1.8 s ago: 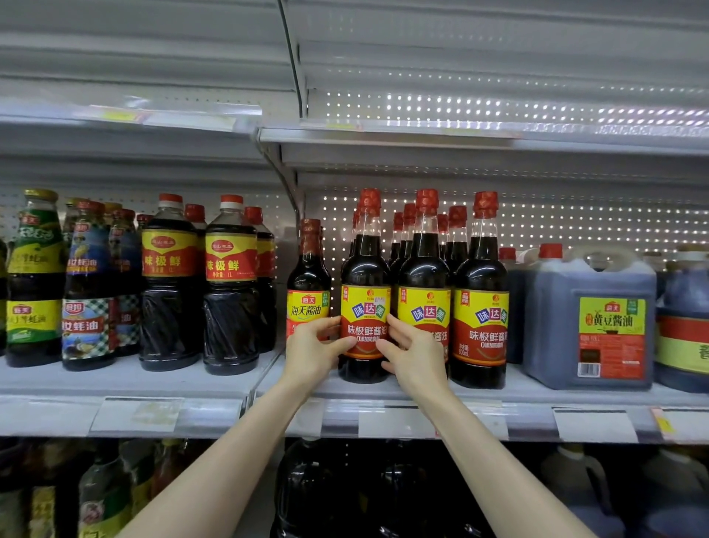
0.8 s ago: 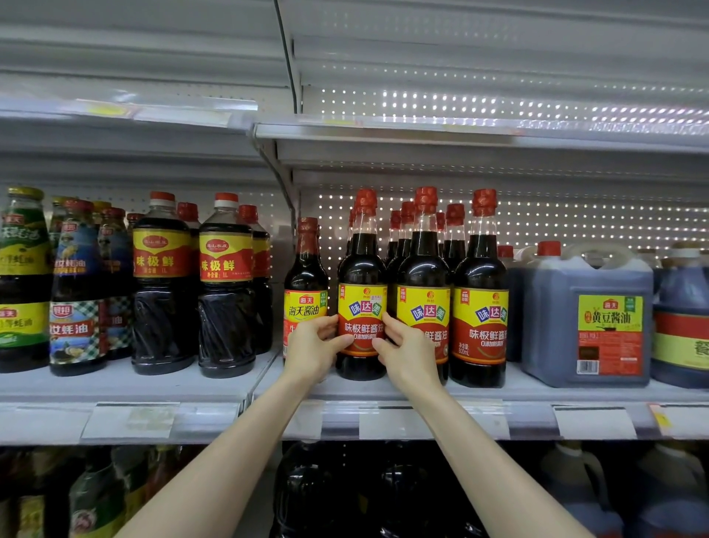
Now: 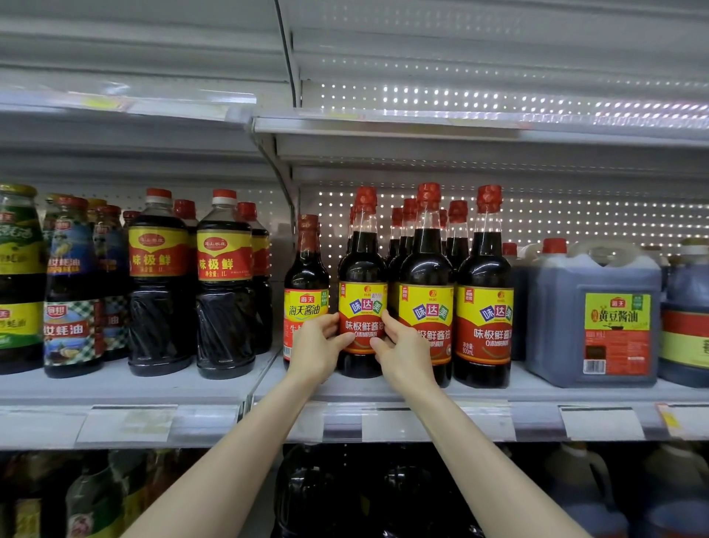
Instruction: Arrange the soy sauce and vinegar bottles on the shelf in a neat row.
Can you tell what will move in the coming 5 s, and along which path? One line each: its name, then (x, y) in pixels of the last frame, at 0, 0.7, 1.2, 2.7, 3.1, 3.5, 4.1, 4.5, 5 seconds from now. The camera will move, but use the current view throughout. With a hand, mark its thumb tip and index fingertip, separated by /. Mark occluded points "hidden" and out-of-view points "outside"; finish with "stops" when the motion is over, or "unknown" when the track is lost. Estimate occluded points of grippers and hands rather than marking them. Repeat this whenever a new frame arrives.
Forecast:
left hand: (352, 332)/(334, 309) (359, 331)/(345, 313) (418, 343)/(393, 313) (423, 342)/(395, 317) (422, 341)/(396, 317) (420, 340)/(393, 315) (417, 340)/(394, 316) (446, 339)/(423, 323) (491, 350)/(458, 321)
right hand: (370, 334)/(387, 304) (395, 334)/(402, 311) (446, 334)/(452, 313) (440, 337)/(448, 313) (436, 341)/(445, 314) (433, 341)/(442, 314) (441, 341)/(445, 316) (493, 340)/(492, 321) (519, 336)/(518, 313)

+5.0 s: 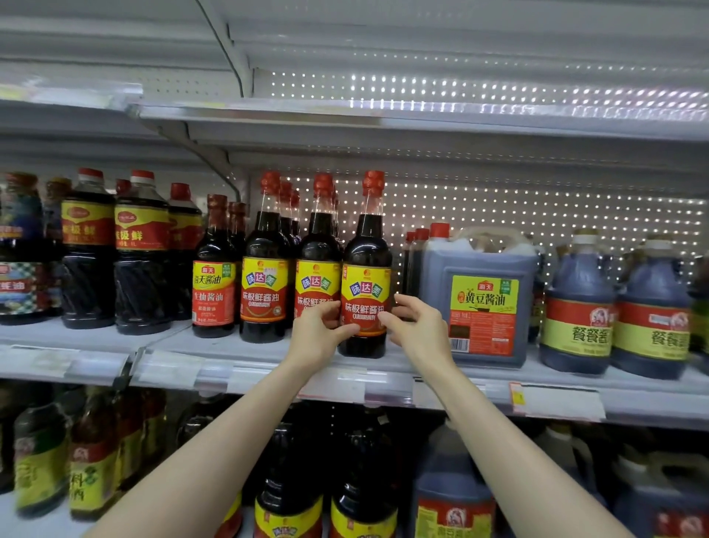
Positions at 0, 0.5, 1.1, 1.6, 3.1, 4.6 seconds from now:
left hand: (357, 322)/(340, 296) (359, 319)/(346, 301) (359, 318)/(348, 302) (359, 316)/(343, 300) (374, 307)/(357, 296) (456, 321)/(427, 282)
right hand: (378, 311)/(394, 291) (376, 308)/(390, 291) (375, 308)/(393, 293) (377, 308)/(393, 293) (395, 309)/(408, 291) (502, 313)/(514, 280)

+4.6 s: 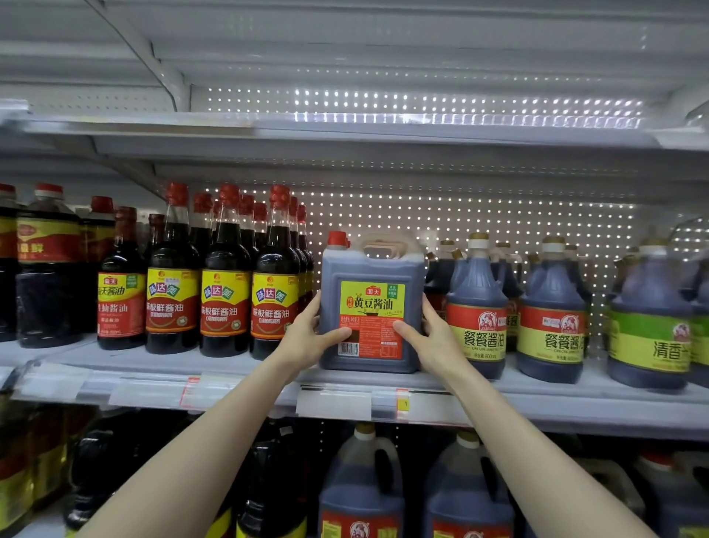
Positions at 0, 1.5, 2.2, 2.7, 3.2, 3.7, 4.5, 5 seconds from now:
left hand: (350, 328)/(330, 289) (347, 322)/(332, 289) (347, 321)/(332, 287) (347, 321)/(328, 286) (346, 321)/(330, 287) (345, 316)/(321, 290) (467, 344)/(434, 315) (487, 353)/(459, 322)
right hand: (396, 319)/(415, 286) (391, 315)/(411, 285) (389, 314)/(410, 288) (390, 315)/(411, 289) (389, 314)/(411, 291) (399, 310)/(420, 289) (516, 321)/(523, 306) (497, 314)/(496, 293)

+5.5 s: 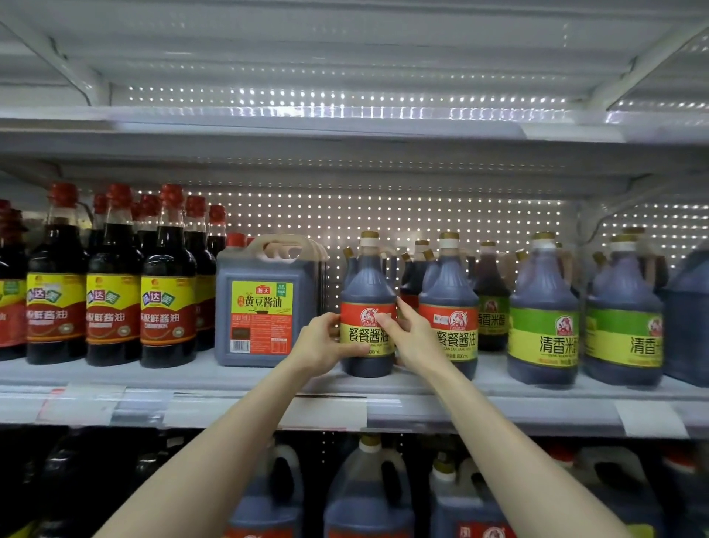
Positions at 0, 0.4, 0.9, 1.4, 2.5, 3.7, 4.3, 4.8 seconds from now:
left hand: (369, 347)/(351, 319) (367, 345)/(352, 317) (367, 344)/(350, 316) (371, 343)/(353, 316) (368, 343)/(350, 314) (377, 322)/(353, 298) (456, 350)/(424, 316) (456, 353)/(432, 329)
right hand: (378, 310)/(381, 293) (376, 309)/(381, 293) (374, 308)/(382, 292) (379, 308)/(387, 291) (378, 308)/(384, 295) (415, 307)/(422, 293) (470, 313)/(480, 294) (464, 314)/(468, 290)

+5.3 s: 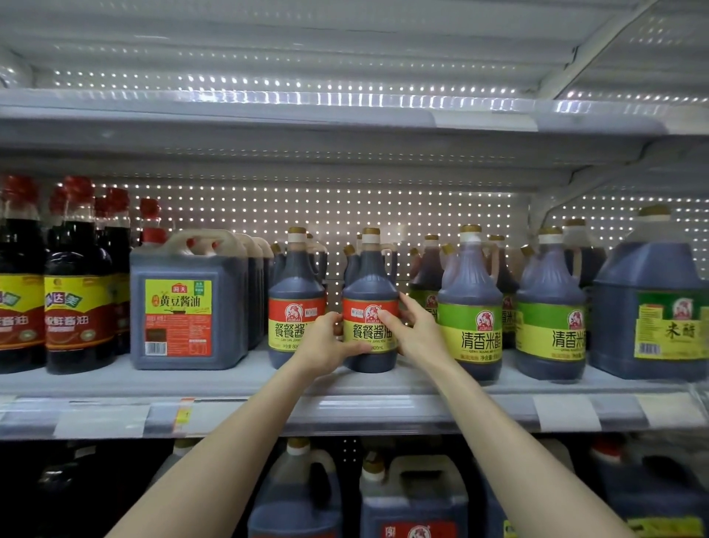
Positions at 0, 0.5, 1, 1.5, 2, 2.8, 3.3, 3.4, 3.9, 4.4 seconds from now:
left hand: (371, 345)/(355, 320) (370, 343)/(354, 320) (368, 342)/(353, 319) (366, 344)/(350, 318) (367, 341)/(349, 315) (366, 342)/(350, 318) (366, 341)/(350, 318) (366, 341)/(350, 317) (366, 330)/(346, 308) (441, 349)/(411, 320)
right hand: (381, 309)/(390, 287) (380, 312)/(388, 293) (381, 310)/(381, 296) (381, 310)/(382, 296) (381, 311)/(383, 296) (380, 310)/(383, 297) (381, 312)/(384, 295) (381, 312)/(384, 295) (394, 305)/(406, 289) (489, 319)/(497, 307)

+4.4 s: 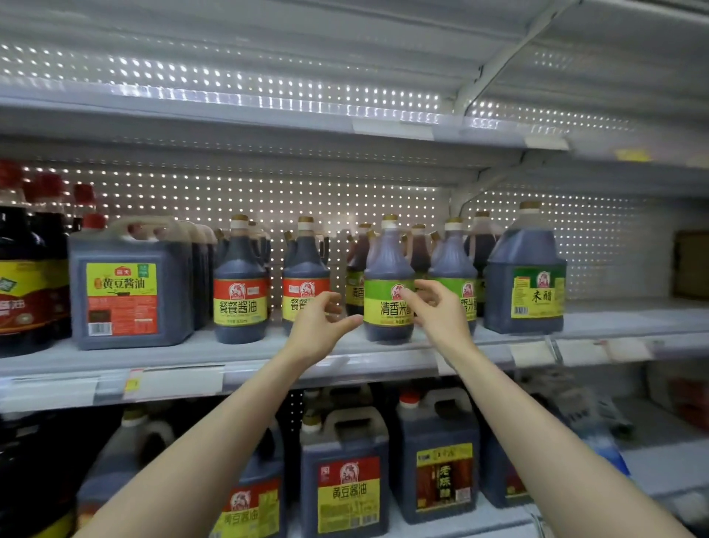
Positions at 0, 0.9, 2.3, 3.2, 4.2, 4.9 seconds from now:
left hand: (362, 314)/(340, 293) (397, 318)/(373, 302) (382, 313)/(361, 297) (379, 312)/(361, 296) (380, 312)/(362, 296) (397, 293)/(377, 283)
right hand: (398, 288)/(407, 280) (404, 286)/(406, 268) (388, 285)/(390, 268) (385, 284)/(392, 272) (386, 284)/(392, 271) (432, 273)/(433, 266)

